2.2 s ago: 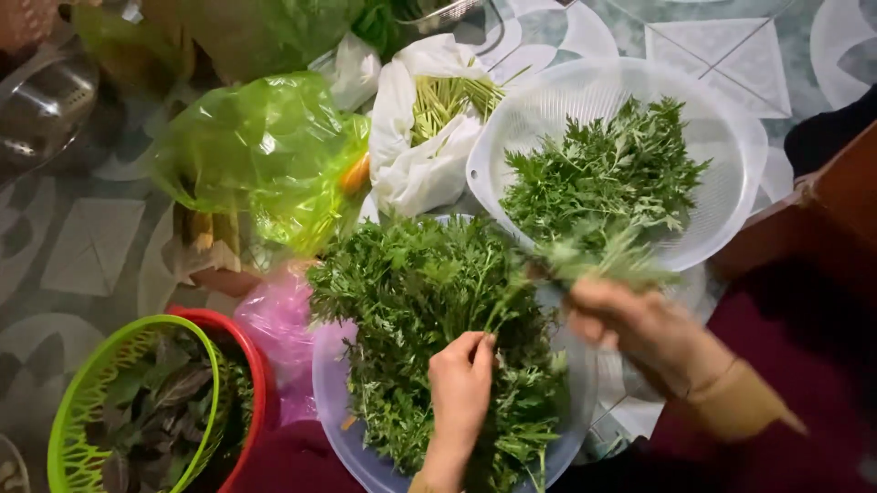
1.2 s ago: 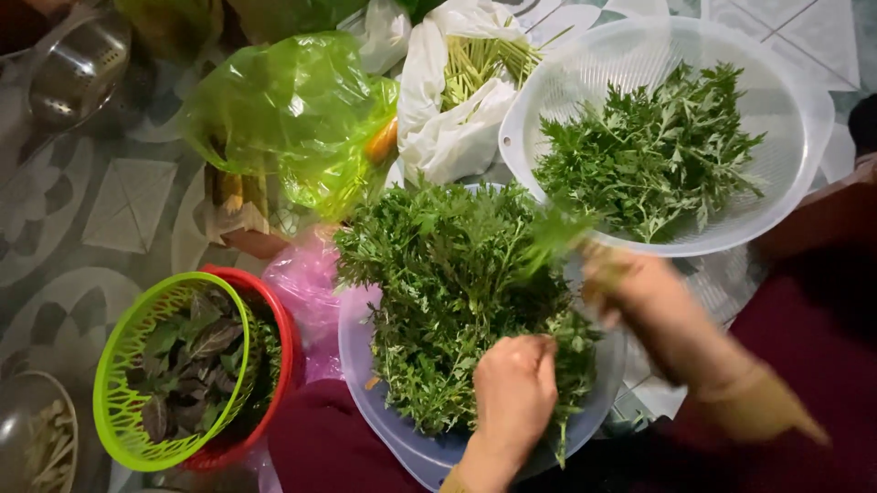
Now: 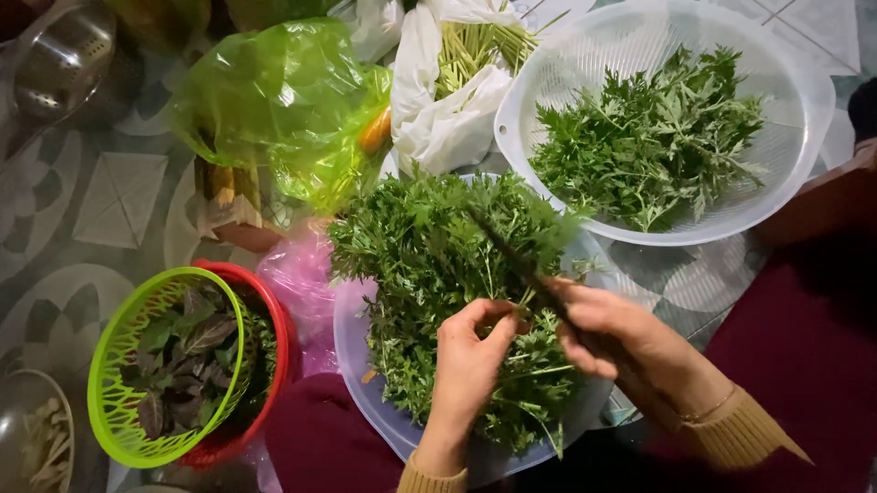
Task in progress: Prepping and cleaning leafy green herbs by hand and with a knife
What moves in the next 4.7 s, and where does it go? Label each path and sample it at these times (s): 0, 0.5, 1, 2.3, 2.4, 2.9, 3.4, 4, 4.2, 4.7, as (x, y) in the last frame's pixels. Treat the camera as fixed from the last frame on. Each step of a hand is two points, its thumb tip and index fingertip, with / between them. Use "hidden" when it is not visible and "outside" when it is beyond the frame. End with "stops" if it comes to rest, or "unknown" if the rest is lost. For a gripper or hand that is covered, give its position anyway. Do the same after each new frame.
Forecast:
dark-bladed knife with wooden handle: (569, 315) (616, 274) (581, 339) (563, 349) (584, 323) (608, 317) (571, 317) (636, 295) (695, 217) (575, 414)
thin-stemmed green herb sprig: (540, 244) (582, 179) hidden hidden hidden hidden hidden hidden hidden hidden
long leafy herb stalk: hidden hidden hidden hidden hidden (499, 254) (540, 256) (522, 297) (504, 312) (494, 314)
left hand: (514, 322)/(521, 315) (514, 321)/(517, 321) (497, 324)/(500, 321) (480, 335)/(487, 337) (493, 356)/(494, 357) (500, 280)/(489, 276) (518, 327)/(516, 315) (507, 315)/(511, 318) (455, 317)/(466, 313) (437, 319)/(451, 317)
right hand: (574, 311)/(532, 288) (605, 254)/(572, 238) (570, 315)/(524, 298) (574, 341)/(526, 338) (590, 319)/(542, 314) (619, 306)/(564, 302) (586, 328)/(542, 282) (620, 260)/(610, 226) (702, 185)/(650, 187) (537, 386)/(502, 350)

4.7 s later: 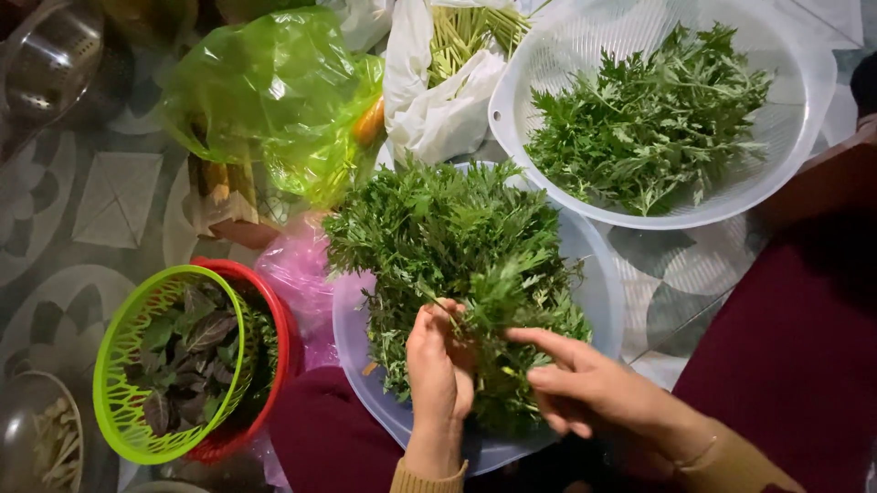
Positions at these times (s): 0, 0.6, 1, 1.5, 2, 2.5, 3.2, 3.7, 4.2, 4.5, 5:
dark-bladed knife with wooden handle: (575, 400) (577, 338) (598, 329) (615, 319) (598, 304) (579, 287) (621, 325) (575, 296) (675, 214) (648, 250) (564, 299)
long leafy herb stalk: (493, 301) (469, 333) (538, 346) hidden hidden hidden hidden hidden hidden hidden hidden
feathery green herb sprig: hidden hidden hidden (487, 247) (584, 244) (599, 285) hidden hidden hidden hidden hidden
silvery-leaved herb sprig: hidden hidden hidden hidden hidden hidden (497, 217) (596, 244) hidden hidden hidden
jagged-leaved herb sprig: hidden hidden hidden hidden hidden hidden hidden hidden hidden (475, 240) (489, 254)
left hand: (436, 308)/(450, 305) (422, 313)/(433, 314) (533, 348)/(526, 340) (501, 283)/(492, 286) (537, 309)/(528, 295) (545, 313)/(544, 314) (511, 283)/(504, 275) (538, 304)/(537, 304) (555, 328)/(545, 327) (498, 284)/(486, 284) (509, 296)/(512, 291)
right hand: (537, 373)/(502, 338) (584, 323)/(532, 301) (606, 313)/(554, 291) (618, 308)/(564, 284) (603, 291)/(561, 265) (582, 292)/(595, 318) (622, 307)/(572, 278) (589, 313)/(568, 286) (686, 193)/(638, 190) (657, 231)/(603, 228) (569, 290)/(535, 262)

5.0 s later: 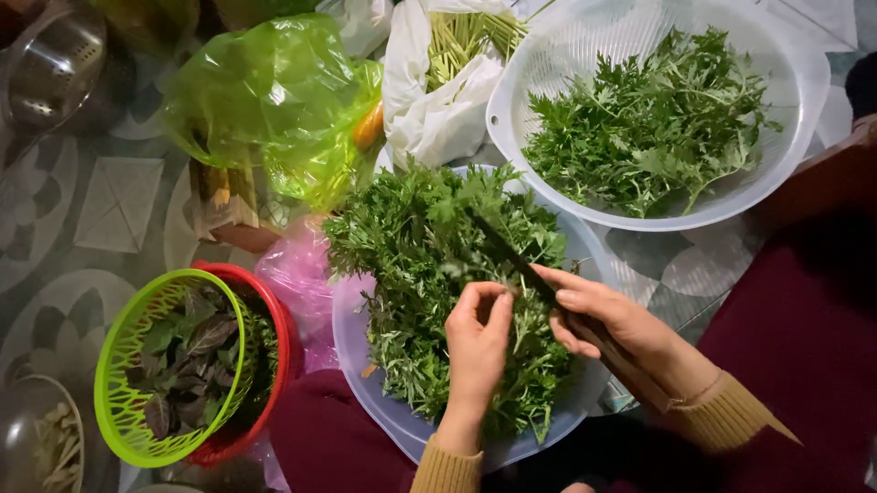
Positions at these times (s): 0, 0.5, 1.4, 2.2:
dark-bladed knife with wooden handle: (562, 304) (563, 307) (574, 341) (588, 332)
jagged-leaved herb sprig: (486, 260) (511, 308) (502, 266) (537, 278)
left hand: (507, 302)/(511, 296) (482, 295)/(487, 289) (495, 305)/(510, 295) (510, 339)/(509, 349)
right hand: (567, 294)/(533, 267) (566, 283)/(537, 297) (583, 335)/(540, 297) (578, 330)/(535, 293)

